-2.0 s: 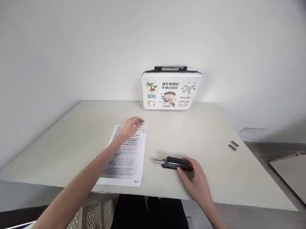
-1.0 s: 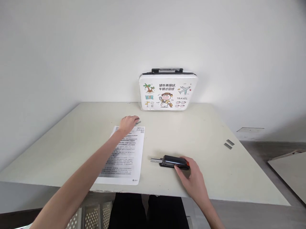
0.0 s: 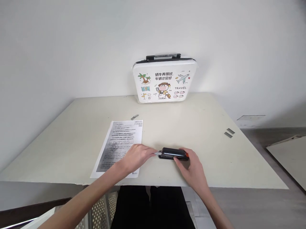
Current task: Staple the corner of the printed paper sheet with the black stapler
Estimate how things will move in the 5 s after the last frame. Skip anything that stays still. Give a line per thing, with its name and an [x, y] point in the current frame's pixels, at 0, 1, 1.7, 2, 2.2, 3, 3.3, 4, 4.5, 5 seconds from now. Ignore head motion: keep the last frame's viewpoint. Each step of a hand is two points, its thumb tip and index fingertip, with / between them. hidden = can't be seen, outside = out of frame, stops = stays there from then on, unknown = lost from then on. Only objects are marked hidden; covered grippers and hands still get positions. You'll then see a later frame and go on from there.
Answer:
black stapler: [173, 154] [172, 158] [171, 159] [171, 159] [170, 160] [171, 160] [173, 160] [167, 160] stops
printed paper sheet: [120, 147] [120, 147] [119, 150] [124, 168] [123, 175] [125, 191] [129, 197] stops
left hand: [156, 153]/[158, 154] [163, 160]/[161, 156] [127, 125]/[127, 122] [132, 138]/[130, 133] [131, 138]/[130, 138] [134, 149]/[135, 146] [140, 155]/[140, 150] [154, 185]/[159, 169] stops
right hand: [177, 157]/[180, 151] [179, 161]/[177, 153] [176, 162]/[175, 156] [175, 163]/[176, 157] [175, 163]/[176, 157] [175, 164]/[177, 157] [175, 165]/[176, 157] [160, 144]/[159, 139] stops

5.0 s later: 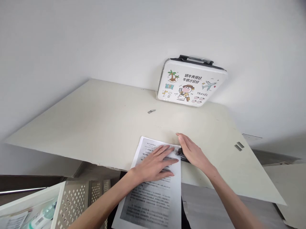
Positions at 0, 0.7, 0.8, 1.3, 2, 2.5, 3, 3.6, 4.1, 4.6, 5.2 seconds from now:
printed paper sheet: [154, 182] [153, 185] [153, 185] [153, 184] [153, 180] [153, 180] [152, 181] [152, 180] [152, 179] [152, 177] [152, 176]

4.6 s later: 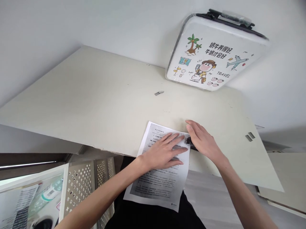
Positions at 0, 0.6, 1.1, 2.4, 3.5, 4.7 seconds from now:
black stapler: [191, 142] [189, 142] [202, 145] [222, 152] [238, 146] [197, 142]
printed paper sheet: [160, 165] [159, 166] [159, 164] [171, 147] [205, 123] [224, 128]
left hand: [183, 165]/[187, 150] [183, 163]/[187, 150] [182, 161]/[187, 148] [192, 135]/[194, 129] [193, 131]/[196, 119] [162, 137]/[165, 122]
right hand: [189, 126]/[185, 123] [189, 127]/[184, 123] [184, 128]/[181, 121] [224, 156]/[221, 152] [241, 150]/[236, 147] [198, 146]/[197, 143]

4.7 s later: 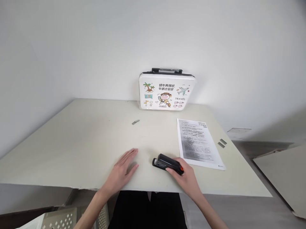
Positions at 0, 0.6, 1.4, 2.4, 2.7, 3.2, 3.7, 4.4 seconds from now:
black stapler: [168, 164] [152, 160] [151, 158] [148, 172] [147, 175] [155, 165] [142, 144] [130, 127]
strip of staples: hidden hidden hidden hidden [129, 168] hidden hidden [118, 163]
left hand: [137, 166]/[139, 150] [131, 161]/[135, 153] [125, 156]/[130, 152] [128, 154]/[139, 156] [129, 158]/[136, 158] [134, 165]/[136, 153] [122, 157]/[126, 151] [112, 154]/[121, 149]
right hand: [168, 167]/[170, 164] [162, 159]/[157, 157] [165, 159]/[158, 154] [158, 178]/[148, 177] [157, 181]/[147, 181] [171, 172]/[161, 167] [145, 147]/[147, 142] [133, 138]/[131, 135]

